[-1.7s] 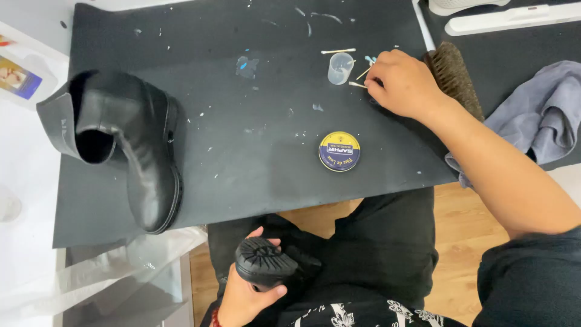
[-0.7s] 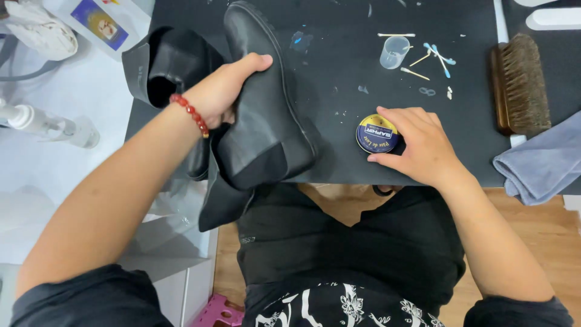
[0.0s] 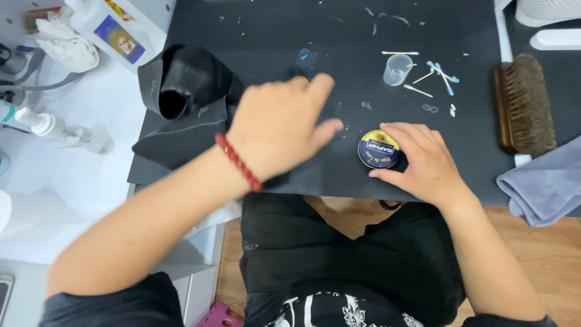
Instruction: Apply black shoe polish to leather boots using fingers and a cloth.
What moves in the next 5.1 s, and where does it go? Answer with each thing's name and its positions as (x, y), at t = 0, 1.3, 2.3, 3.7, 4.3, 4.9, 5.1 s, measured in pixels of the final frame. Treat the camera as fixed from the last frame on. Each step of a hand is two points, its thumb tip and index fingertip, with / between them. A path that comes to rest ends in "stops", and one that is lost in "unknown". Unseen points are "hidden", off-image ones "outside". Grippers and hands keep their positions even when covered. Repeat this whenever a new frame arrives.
black leather ankle boot: (213, 132) (213, 125) (265, 127) stops
round tin of black shoe polish: (379, 152) (377, 168) (394, 153) (350, 209) (352, 213) (347, 201) (348, 201)
blue and gold polish tin lid: (379, 149) (377, 165) (394, 150) (357, 210) (362, 211) (393, 175) (415, 132)
left hand: (337, 131)/(320, 93) (199, 204)/(249, 145) (294, 166)/(249, 150) (325, 184)/(360, 194) (342, 186)/(363, 206) (325, 175)/(360, 198) (325, 174)/(369, 195)
right hand: (373, 176)/(383, 127) (281, 261)/(272, 198) (376, 172)/(391, 123) (357, 244)/(366, 209) (365, 258)/(346, 246) (390, 197)/(398, 162) (401, 152)/(429, 114)

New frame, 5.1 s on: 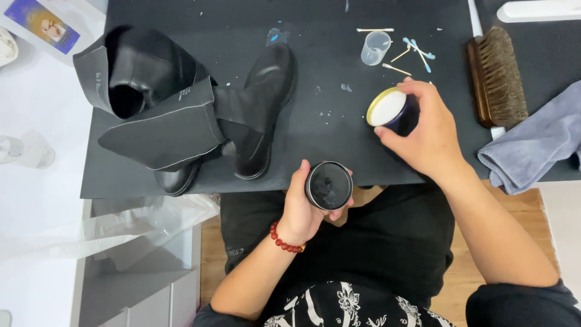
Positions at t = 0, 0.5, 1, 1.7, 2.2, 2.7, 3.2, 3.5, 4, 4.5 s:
black leather ankle boot: (238, 116) (238, 116) (238, 116) (249, 136) (301, 263) outside (297, 283) (287, 273) (283, 258) (281, 256)
round tin of black shoe polish: (329, 185) (339, 172) (365, 148) (371, 147) stops
left hand: (303, 160)/(349, 178) (307, 154)/(352, 152) (273, 205)/(258, 192) (261, 177)/(203, 149) (314, 326)/(312, 271) outside/(251, 232) (298, 277)/(321, 232) (273, 258)/(318, 222) (263, 240)/(315, 221) (265, 222)/(315, 221)
right hand: (378, 130)/(403, 89) (346, 207)/(346, 149) (360, 173)/(361, 126) (364, 210)/(358, 197) (397, 265)/(346, 164) outside/(308, 236) (336, 265)/(321, 211) (384, 178)/(400, 140) (376, 173)/(385, 139) (372, 172)/(374, 139)

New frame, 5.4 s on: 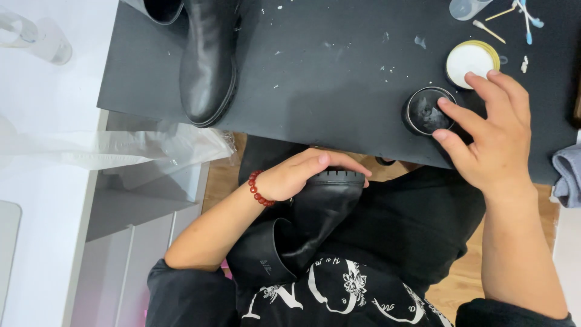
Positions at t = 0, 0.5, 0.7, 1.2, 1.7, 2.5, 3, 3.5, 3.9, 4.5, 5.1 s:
black leather ankle boot: (304, 223) (305, 225) (297, 225) (302, 205) (302, 207) (339, 174) (326, 174) (320, 177) (325, 172) (325, 180) (325, 181)
left hand: (329, 156)/(367, 175) (304, 196)/(335, 166) (314, 225)/(298, 170) (307, 235)/(280, 180) (310, 225)/(289, 195) (328, 180)/(332, 142) (328, 193)/(332, 158) (315, 192)/(320, 161) (316, 187)/(321, 152) (313, 193)/(322, 164) (312, 196)/(320, 166)
right hand: (434, 132)/(445, 106) (433, 134)/(444, 105) (427, 143)/(439, 113) (432, 138)/(447, 115) (431, 143)/(447, 116) (459, 143)/(477, 113) (445, 233)/(450, 169) (477, 204)/(458, 141) (560, 181)/(469, 157) (440, 256)/(426, 183) (438, 271)/(412, 200)

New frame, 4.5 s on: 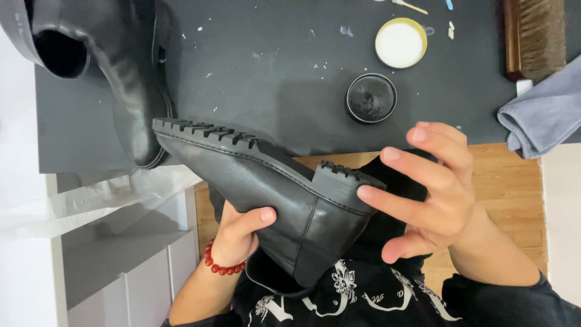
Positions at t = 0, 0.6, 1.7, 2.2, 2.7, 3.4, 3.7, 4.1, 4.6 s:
black leather ankle boot: (281, 195) (282, 197) (277, 198) (278, 199) (276, 200) (274, 200) (277, 201) (277, 202) (282, 208)
left hand: (270, 213)/(277, 178) (269, 217)/(276, 181) (286, 224)/(282, 188) (294, 225)/(288, 190) (293, 225)/(286, 188) (256, 217)/(267, 182) (254, 216)/(265, 183) (252, 218)/(264, 183) (244, 216)/(267, 188)
right hand: (385, 263)/(364, 187) (389, 277)/(356, 207) (392, 265)/(354, 192) (370, 266)/(336, 187) (358, 258)/(327, 182) (393, 271)/(356, 195) (406, 270)/(365, 197) (403, 283)/(358, 201) (406, 293)/(360, 219)

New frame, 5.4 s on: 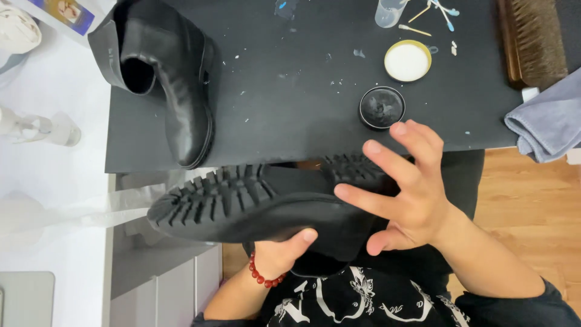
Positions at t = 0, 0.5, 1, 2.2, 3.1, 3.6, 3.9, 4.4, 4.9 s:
black leather ankle boot: (286, 209) (283, 217) (285, 211) (287, 214) (305, 224) (289, 240) (294, 250) (310, 239) (325, 237)
left hand: (312, 233)/(311, 208) (312, 237)/(308, 213) (309, 233)/(303, 208) (259, 232)/(281, 199) (271, 229)/(304, 196) (236, 248)/(268, 194) (248, 254)/(274, 197) (265, 236)/(301, 209) (280, 229)/(319, 199)
right hand: (369, 255)/(339, 189) (356, 257)/(331, 199) (359, 244)/(333, 182) (384, 246)/(352, 182) (383, 280)/(343, 211) (376, 148)/(385, 111) (373, 146)/(383, 110) (385, 148)/(391, 109) (376, 266)/(339, 202)

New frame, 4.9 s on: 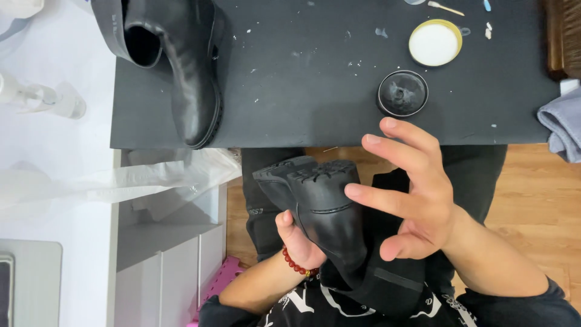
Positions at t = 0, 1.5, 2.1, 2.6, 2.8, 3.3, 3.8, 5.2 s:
black leather ankle boot: (331, 223) (333, 220) (331, 223) (331, 217) (327, 219) (323, 220) (331, 215) (311, 282)
left hand: (284, 211)/(327, 183) (293, 217)/(333, 186) (291, 215)/(334, 184) (289, 206)/(337, 180) (287, 205)/(330, 182) (285, 202)/(326, 176) (288, 211)/(330, 177) (358, 311)/(367, 278)
right hand: (391, 257)/(354, 185) (399, 259)/(357, 186) (406, 268)/(363, 193) (391, 269)/(346, 205) (399, 241)/(364, 186) (388, 241)/(358, 185) (406, 261)/(360, 189) outside/(401, 313)

